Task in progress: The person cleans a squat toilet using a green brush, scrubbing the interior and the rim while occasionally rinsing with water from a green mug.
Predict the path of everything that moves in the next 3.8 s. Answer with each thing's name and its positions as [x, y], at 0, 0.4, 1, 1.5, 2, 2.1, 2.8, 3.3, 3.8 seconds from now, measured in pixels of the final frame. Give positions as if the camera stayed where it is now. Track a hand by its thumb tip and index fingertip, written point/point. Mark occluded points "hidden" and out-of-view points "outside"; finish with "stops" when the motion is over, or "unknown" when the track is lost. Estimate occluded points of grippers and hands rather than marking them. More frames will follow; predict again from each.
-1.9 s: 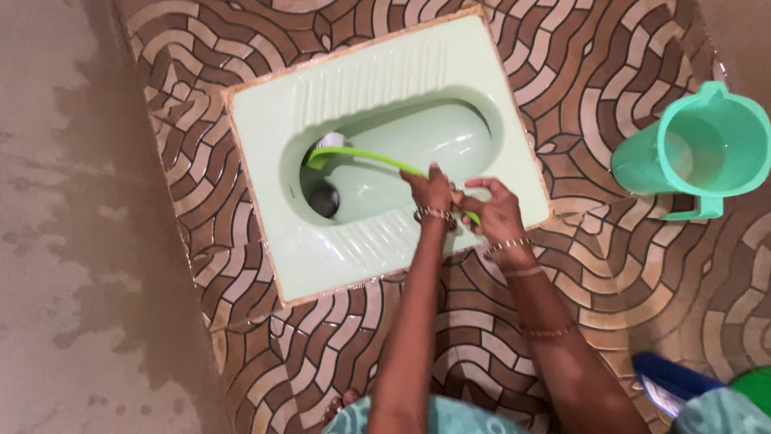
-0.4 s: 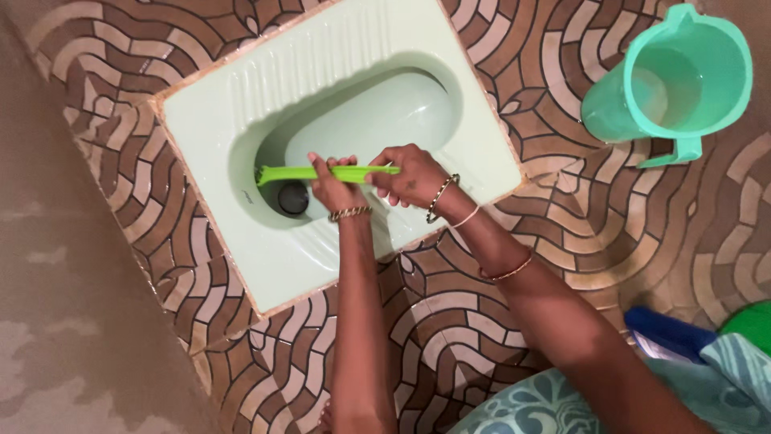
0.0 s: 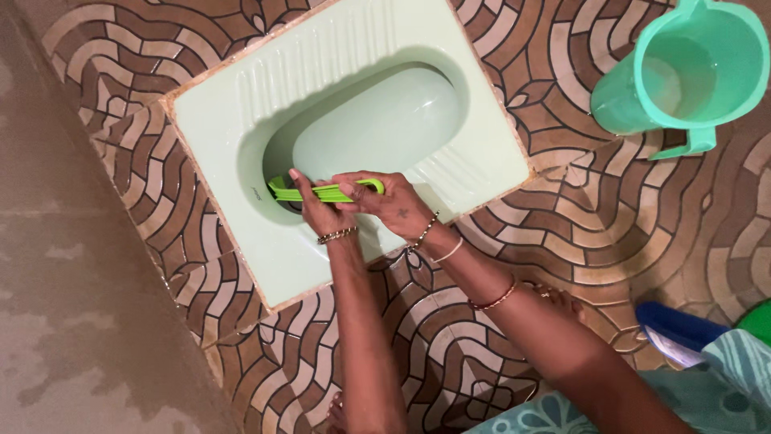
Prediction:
green toilet brush: [323, 193] [321, 195] [341, 175] [342, 213] [328, 199] [332, 195] [401, 151] [353, 202] [293, 211]
left hand: [285, 177]/[310, 188] [318, 206]/[305, 185] [357, 162]/[353, 161] [377, 204]/[363, 207] [380, 213]/[352, 214] [375, 208]/[357, 205] [449, 170]/[432, 162] [354, 215]/[374, 214] [322, 204]/[331, 210]
right hand: [349, 184]/[337, 179] [339, 179]/[322, 182] [351, 126]/[347, 153] [403, 179]/[380, 190] [379, 211]/[382, 211] [374, 200]/[384, 204] [448, 173]/[439, 187] [348, 225]/[361, 248] [311, 227]/[318, 235]

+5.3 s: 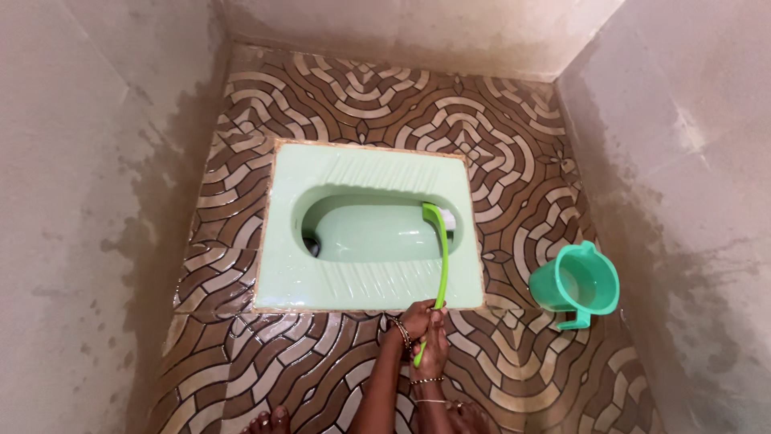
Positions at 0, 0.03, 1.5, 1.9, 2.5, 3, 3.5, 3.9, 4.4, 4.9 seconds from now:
green toilet brush: [443, 277] [444, 276] [448, 268] [451, 273] [423, 262] [454, 275] [445, 272] [445, 274] [452, 276] [443, 273]
left hand: [448, 312]/[447, 307] [448, 311]/[447, 306] [447, 287]/[444, 299] [456, 297]/[454, 305] [439, 274]/[441, 284] [453, 293]/[451, 308] [455, 294]/[455, 301] [447, 289]/[446, 305] [455, 296]/[448, 313] [451, 283]/[449, 303]
right hand: [441, 316]/[429, 323] [442, 316]/[430, 324] [444, 296]/[427, 306] [462, 311]/[442, 310] [450, 290]/[437, 302] [444, 303]/[430, 310] [453, 311]/[439, 311] [442, 305]/[427, 312] [452, 316]/[434, 325] [456, 305]/[444, 322]

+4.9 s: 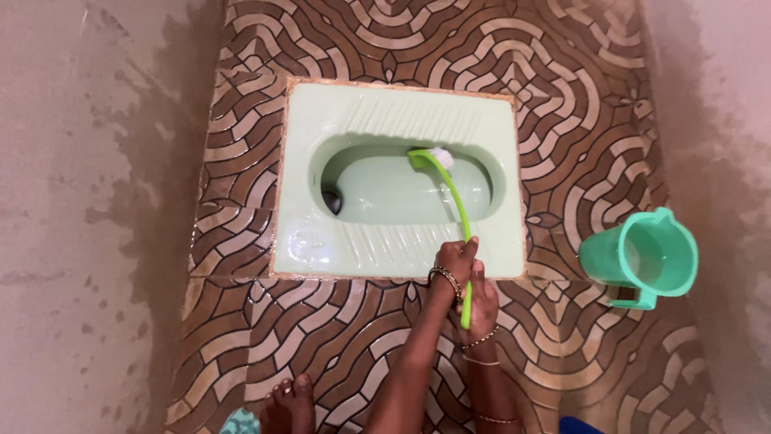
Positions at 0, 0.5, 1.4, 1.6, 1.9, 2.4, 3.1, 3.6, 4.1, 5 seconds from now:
green toilet brush: [465, 227] [471, 237] [416, 210] [397, 212] [457, 216] [458, 228] [386, 218] [481, 229] [475, 243] [365, 308]
left hand: [474, 237]/[470, 258] [473, 257]/[464, 273] [425, 218]/[433, 229] [404, 219]/[416, 227] [471, 234]/[465, 245] [465, 243]/[456, 259] [397, 225]/[401, 231] [488, 239]/[478, 250] [482, 258]/[463, 264] [372, 295]/[386, 316]
right hand: [479, 265]/[464, 282] [465, 276]/[441, 285] [438, 240]/[427, 261] [420, 241]/[414, 256] [478, 254]/[459, 264] [472, 260]/[448, 262] [402, 249]/[389, 259] [487, 257]/[467, 269] [484, 257]/[460, 268] [402, 354]/[410, 342]

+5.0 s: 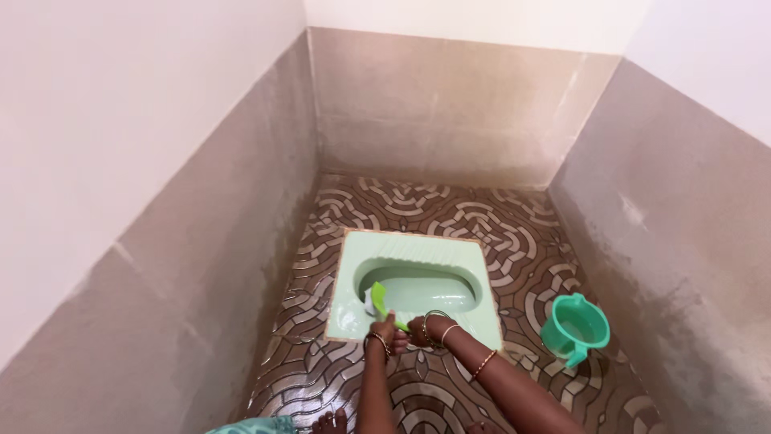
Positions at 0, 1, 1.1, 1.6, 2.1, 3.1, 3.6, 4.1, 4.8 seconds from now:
green toilet brush: [389, 317] [317, 292] [312, 296] [328, 309] [332, 256] [338, 307] [326, 323] [323, 293] [340, 282]
left hand: [393, 310]/[401, 330] [330, 303]/[333, 305] [328, 308]/[329, 309] [314, 316]/[322, 314] [338, 325]/[346, 326] [364, 314]/[370, 318] [361, 320]/[369, 327] [354, 292]/[360, 296] [374, 292]/[375, 282]
right hand: [412, 343]/[417, 341] [313, 326]/[310, 311] [316, 331]/[312, 312] [320, 344]/[328, 325] [345, 284]/[352, 275] [333, 346]/[341, 331] [335, 314]/[337, 328] [312, 278]/[316, 295] [380, 261]/[378, 274]

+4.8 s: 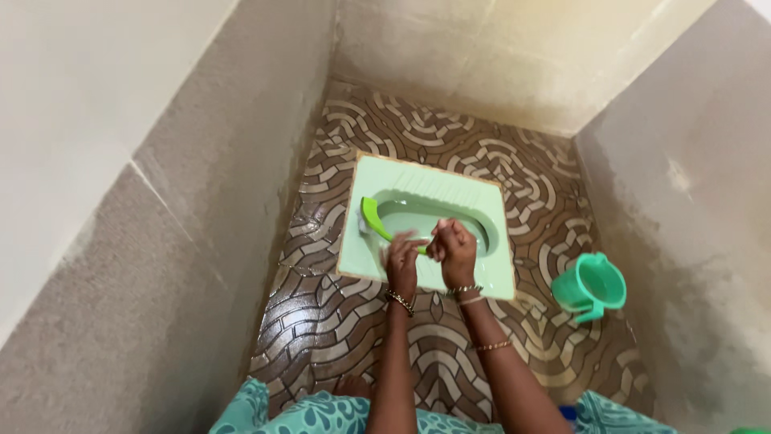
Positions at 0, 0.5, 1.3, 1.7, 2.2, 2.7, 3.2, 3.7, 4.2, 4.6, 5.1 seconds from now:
green toilet brush: [393, 239] [392, 282] [380, 253] [384, 261] [387, 259] [397, 278] [383, 231] [357, 184] [367, 253] [392, 213] [443, 207]
left hand: [417, 251]/[418, 239] [442, 267]/[428, 269] [416, 252]/[408, 257] [439, 247]/[423, 255] [424, 254]/[416, 253] [442, 259]/[433, 267] [402, 241]/[402, 243] [320, 213]/[329, 217] [282, 241]/[297, 251] [345, 223]/[353, 227] [440, 242]/[442, 230]
right hand: [443, 222]/[437, 236] [436, 228]/[431, 246] [414, 228]/[408, 243] [437, 205]/[428, 222] [414, 216]/[407, 231] [441, 227]/[432, 246] [404, 213]/[396, 229] [337, 175]/[338, 184] [342, 226]/[345, 234] [375, 208]/[374, 220] [420, 235]/[413, 239]

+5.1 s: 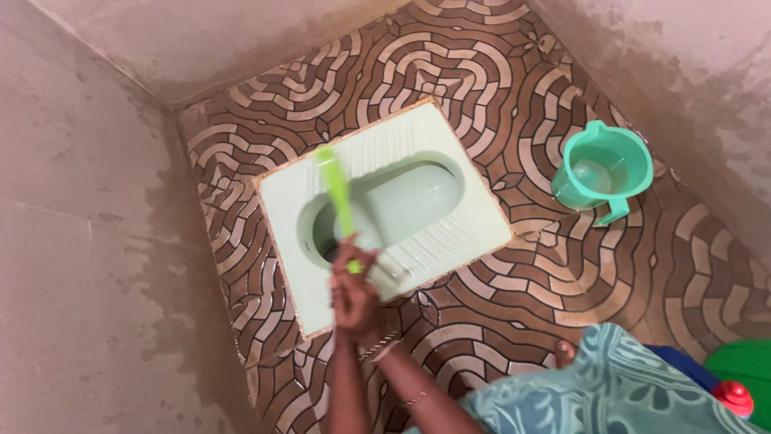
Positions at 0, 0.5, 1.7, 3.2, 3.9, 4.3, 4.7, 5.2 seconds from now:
green toilet brush: [346, 221] [329, 238] [400, 188] [432, 210] [415, 193] [412, 185] [412, 188] [399, 198]
left hand: [367, 270]/[361, 252] [370, 249]/[363, 252] [429, 216]/[421, 223] [502, 222]/[489, 219] [473, 210]/[457, 213] [467, 193]/[462, 207] [475, 207]/[471, 211] [456, 205]/[450, 214]
right hand: [335, 283]/[332, 289] [361, 274]/[358, 281] [406, 246]/[403, 255] [494, 231]/[491, 238] [447, 210]/[458, 231] [438, 196]/[445, 217] [443, 197]/[444, 216] [431, 203]/[432, 218]

